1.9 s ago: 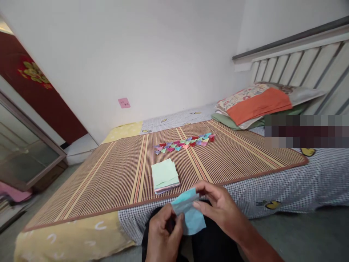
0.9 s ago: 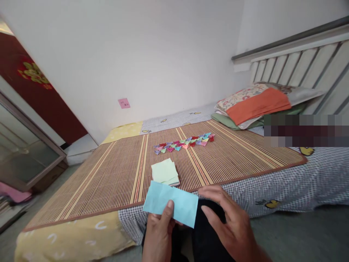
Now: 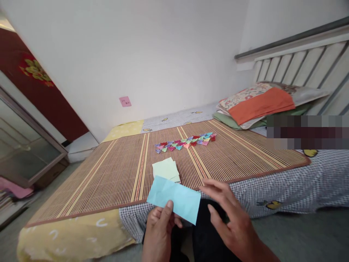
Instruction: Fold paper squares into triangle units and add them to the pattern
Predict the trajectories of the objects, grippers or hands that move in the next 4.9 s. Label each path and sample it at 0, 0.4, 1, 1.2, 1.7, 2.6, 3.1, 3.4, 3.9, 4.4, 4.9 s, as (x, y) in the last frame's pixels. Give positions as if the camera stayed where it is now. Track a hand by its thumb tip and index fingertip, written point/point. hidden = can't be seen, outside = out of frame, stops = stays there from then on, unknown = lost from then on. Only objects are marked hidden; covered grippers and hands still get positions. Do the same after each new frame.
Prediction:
light blue folding paper: (174, 199) (175, 195) (179, 195) (178, 195) (178, 197) (186, 227) (184, 205) (185, 201) (181, 201) (188, 210) (192, 215)
left hand: (175, 199)/(178, 221) (179, 204)/(187, 205) (186, 205)/(189, 203) (185, 203)/(188, 203) (186, 204)/(190, 204) (185, 204)/(195, 223) (180, 201)/(184, 204) (186, 207)/(190, 207) (184, 206)/(190, 220) (184, 207)/(192, 221) (188, 212)/(197, 229)
right hand: (210, 203)/(199, 189) (201, 200)/(199, 208) (196, 199)/(203, 211) (196, 199)/(203, 213) (195, 200)/(200, 204) (198, 208)/(196, 216) (200, 212)/(194, 218) (197, 203)/(202, 214) (206, 194)/(210, 199) (186, 197)/(184, 201) (183, 198)/(184, 203)

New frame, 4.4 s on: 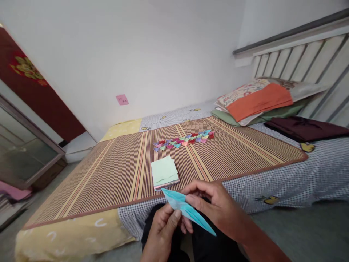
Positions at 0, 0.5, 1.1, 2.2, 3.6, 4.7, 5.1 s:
light blue folding paper: (187, 210) (191, 215) (185, 205) (179, 211) (183, 202) (178, 206) (178, 206)
left hand: (183, 206)/(191, 221) (186, 211)/(195, 228) (181, 207)/(185, 217) (174, 201)/(178, 201) (175, 190)/(175, 191) (170, 190)/(179, 194) (172, 191)/(180, 195)
right hand: (184, 197)/(182, 200) (181, 198)/(183, 203) (183, 205)/(188, 214) (184, 206)/(186, 209) (186, 211)/(195, 219) (189, 206)/(183, 205) (188, 215)/(182, 210)

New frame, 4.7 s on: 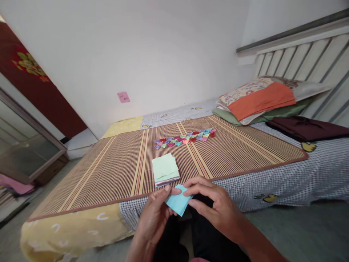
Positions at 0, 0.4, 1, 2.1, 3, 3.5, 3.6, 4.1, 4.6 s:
light blue folding paper: (179, 200) (179, 200) (178, 203) (181, 205) (187, 208) (187, 211) (187, 212) (189, 217) (190, 217)
left hand: (172, 185)/(180, 189) (174, 186)/(181, 190) (173, 187)/(181, 193) (171, 193)/(180, 199) (183, 199)/(184, 209) (187, 201)/(186, 213) (187, 200)/(186, 213) (189, 203)/(189, 218) (191, 209)/(189, 222)
right hand: (190, 200)/(184, 199) (189, 208)/(183, 204) (186, 215)/(182, 209) (190, 204)/(185, 201) (189, 198)/(192, 206) (190, 201)/(198, 212) (191, 201)/(194, 205) (193, 202)/(196, 206) (194, 204)/(194, 204)

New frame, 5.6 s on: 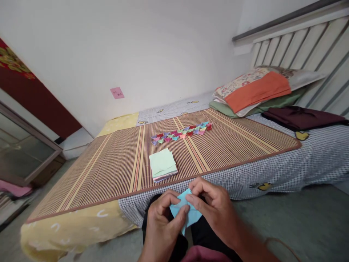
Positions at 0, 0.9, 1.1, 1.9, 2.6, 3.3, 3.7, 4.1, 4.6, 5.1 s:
light blue folding paper: (187, 208) (189, 208) (190, 210) (191, 212) (187, 207) (195, 205) (197, 200) (193, 208) (197, 215) (191, 205)
left hand: (187, 203)/(184, 215) (181, 198)/(176, 202) (184, 199)/(177, 195) (194, 204)/(185, 215) (185, 197)/(179, 207) (190, 202)/(189, 215) (187, 204)/(190, 209) (193, 205)/(189, 213) (198, 206)/(187, 218) (190, 196)/(184, 207)
right hand: (188, 195)/(197, 203) (190, 192)/(199, 199) (191, 194)/(199, 199) (188, 197)/(190, 196) (197, 191)/(205, 208) (192, 188)/(195, 198) (197, 183)/(199, 192) (190, 191)/(196, 203) (195, 179)/(193, 190) (192, 202)/(200, 207)

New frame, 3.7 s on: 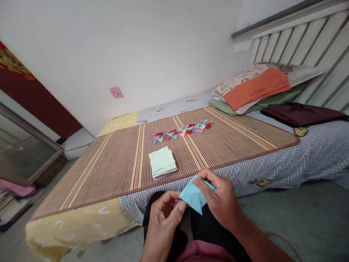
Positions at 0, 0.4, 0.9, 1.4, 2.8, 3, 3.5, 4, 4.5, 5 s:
light blue folding paper: (194, 195) (190, 203) (195, 210) (189, 200) (179, 180) (177, 177) (187, 179) (187, 192) (187, 189) (183, 182)
left hand: (185, 199)/(188, 204) (190, 200)/(187, 208) (196, 201)/(185, 213) (188, 192)/(183, 202) (174, 180)/(172, 188) (175, 182)/(174, 188) (186, 186)/(183, 190) (182, 181)/(186, 186) (186, 179)/(186, 184) (186, 179)/(185, 180)
right hand: (194, 179)/(197, 188) (188, 187)/(194, 198) (193, 176)/(191, 186) (190, 198)/(198, 202) (178, 193)/(180, 198) (186, 185)/(190, 192) (186, 182)/(187, 183) (196, 193)/(187, 190) (193, 191)/(186, 188) (190, 185)/(188, 190)

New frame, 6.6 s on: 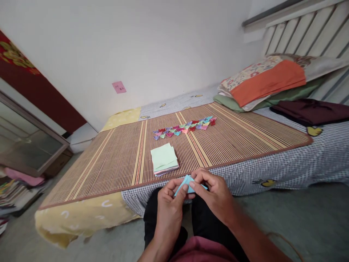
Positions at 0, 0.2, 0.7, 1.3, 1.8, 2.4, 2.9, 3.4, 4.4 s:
light blue folding paper: (188, 183) (189, 183) (189, 185) (188, 188) (187, 189) (184, 188) (181, 188) (187, 195) (185, 187)
left hand: (191, 183)/(191, 183) (190, 183)/(192, 183) (189, 183)/(190, 186) (190, 182)/(189, 188) (186, 182)/(186, 190) (178, 182)/(180, 189) (174, 180)/(176, 187) (184, 185)/(185, 194) (185, 189)/(181, 199)
right hand: (191, 182)/(197, 191) (192, 182)/(197, 191) (191, 182)/(196, 193) (190, 185)/(196, 194) (188, 185)/(194, 194) (184, 189)/(190, 192) (188, 186)/(188, 193) (185, 192)/(186, 194) (185, 186)/(187, 192)

